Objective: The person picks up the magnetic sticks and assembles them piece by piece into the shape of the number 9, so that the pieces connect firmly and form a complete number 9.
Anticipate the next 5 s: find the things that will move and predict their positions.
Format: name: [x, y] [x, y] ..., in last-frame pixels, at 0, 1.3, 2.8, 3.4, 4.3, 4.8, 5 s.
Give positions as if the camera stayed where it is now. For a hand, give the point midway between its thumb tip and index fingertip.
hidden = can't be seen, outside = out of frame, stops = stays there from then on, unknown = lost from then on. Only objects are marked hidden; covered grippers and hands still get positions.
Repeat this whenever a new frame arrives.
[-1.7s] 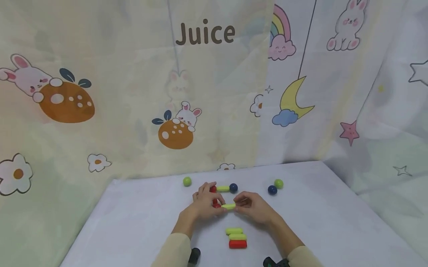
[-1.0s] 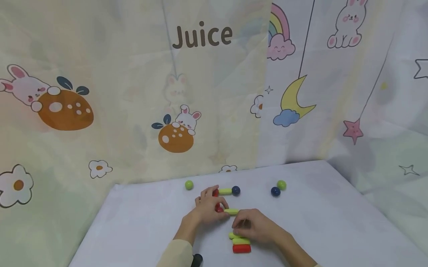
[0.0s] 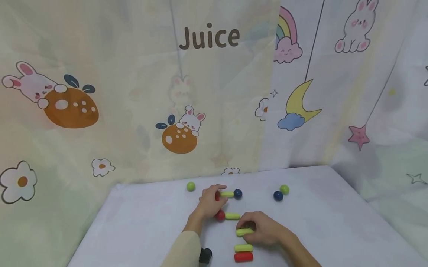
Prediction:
yellow magnetic stick: [244, 232] [246, 210] [239, 204] stops
right hand: [242, 236] [246, 211] [241, 202] [242, 203] [246, 203] [261, 197] [268, 196]

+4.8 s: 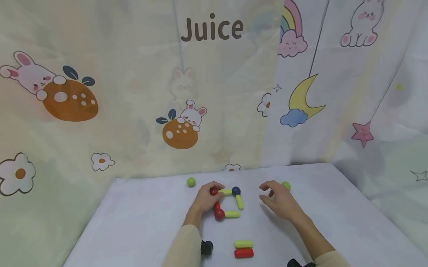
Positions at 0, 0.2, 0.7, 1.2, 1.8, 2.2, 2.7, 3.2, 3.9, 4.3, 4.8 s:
dark blue magnetic ball: [278, 192] [278, 192] [279, 193] [274, 200] [262, 206] [255, 211] [251, 214] [245, 216] [242, 213] stops
left hand: [225, 192] [226, 192] [225, 193] [227, 195] [232, 213] [232, 216] [232, 218] [230, 216] [227, 217] [230, 218] [230, 219]
right hand: [263, 194] [269, 193] [277, 199] [274, 204] [262, 208] [255, 214] [250, 216] [244, 218] [241, 215] [240, 215] [242, 200]

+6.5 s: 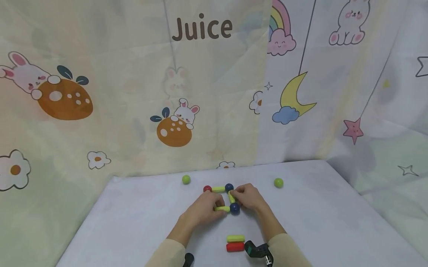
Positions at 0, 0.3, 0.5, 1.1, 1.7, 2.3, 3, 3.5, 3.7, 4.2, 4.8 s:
yellow magnetic stick: [235, 238] [235, 238] [235, 238] [235, 238] [235, 238] [235, 238] [235, 238] [235, 239] [235, 238] [235, 226] [237, 221]
left hand: [227, 213] [226, 212] [226, 208] [217, 205] stops
right hand: [233, 195] [233, 195] [233, 195] [233, 196] [235, 196] [235, 211] [232, 233] [231, 242] [232, 242] [232, 231] [236, 222]

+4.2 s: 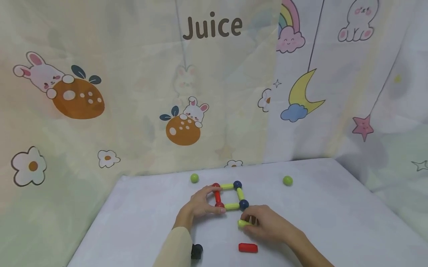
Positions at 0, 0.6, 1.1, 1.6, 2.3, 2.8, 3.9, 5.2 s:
yellow magnetic stick: [245, 224] [247, 219] [247, 217] [246, 213] stops
right hand: [244, 229] [247, 220] [249, 213] [247, 211] [254, 207] [267, 202] [282, 181] [285, 190]

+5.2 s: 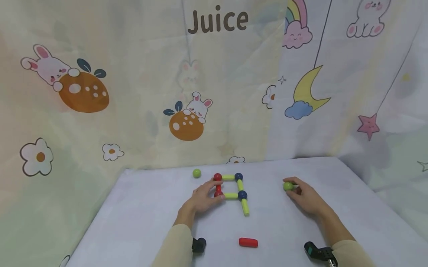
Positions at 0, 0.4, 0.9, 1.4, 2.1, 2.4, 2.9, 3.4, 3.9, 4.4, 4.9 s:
green magnetic ball: [288, 186] [289, 184] [287, 187] [286, 187] [276, 192] [275, 197] [269, 207] [266, 218] [260, 224] [252, 222] [253, 216]
left hand: [225, 191] [228, 192] [234, 201] [244, 209] [249, 214] [249, 214] [250, 215] [252, 213] [252, 212] [249, 208] [250, 206]
right hand: [287, 188] [290, 185] [287, 189] [287, 190] [277, 196] [274, 200] [269, 210] [266, 221] [259, 228] [253, 227] [253, 222]

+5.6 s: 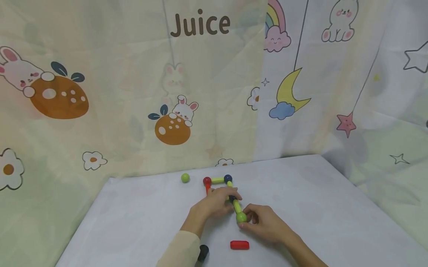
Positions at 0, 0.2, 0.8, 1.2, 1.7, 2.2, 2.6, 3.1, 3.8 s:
left hand: [238, 206] [234, 205] [219, 209] [215, 217] [219, 225] [227, 237] [232, 243] [238, 248] [234, 247]
right hand: [242, 224] [242, 224] [241, 218] [238, 210] stops

